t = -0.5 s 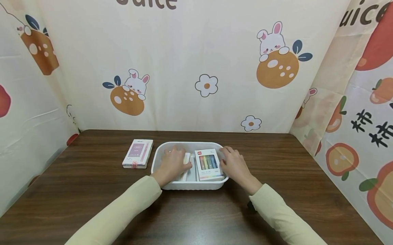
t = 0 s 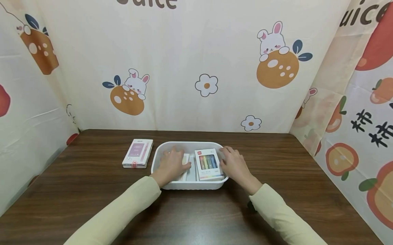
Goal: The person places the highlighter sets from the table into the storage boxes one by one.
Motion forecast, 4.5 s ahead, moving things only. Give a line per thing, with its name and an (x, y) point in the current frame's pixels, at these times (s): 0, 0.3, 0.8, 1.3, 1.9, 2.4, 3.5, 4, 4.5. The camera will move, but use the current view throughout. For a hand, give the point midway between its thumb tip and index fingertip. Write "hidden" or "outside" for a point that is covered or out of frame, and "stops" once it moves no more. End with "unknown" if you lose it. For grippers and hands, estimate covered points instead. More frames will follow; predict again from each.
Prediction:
left hand: (186, 160) (187, 160) (185, 159) (183, 156) (179, 151) (170, 146) (147, 144) (145, 149) (146, 151)

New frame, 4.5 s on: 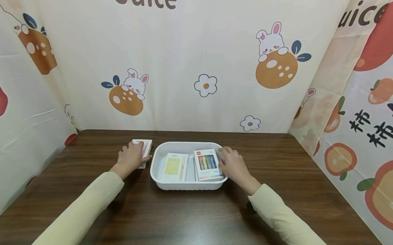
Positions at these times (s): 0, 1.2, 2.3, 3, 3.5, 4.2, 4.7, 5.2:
white box of pink highlighters: (138, 154) (137, 154) (137, 148) (144, 143) (153, 144) (167, 150) (174, 152) (176, 156)
left hand: (145, 152) (144, 151) (144, 145) (151, 140) (160, 143) (176, 151) (182, 154) (184, 156)

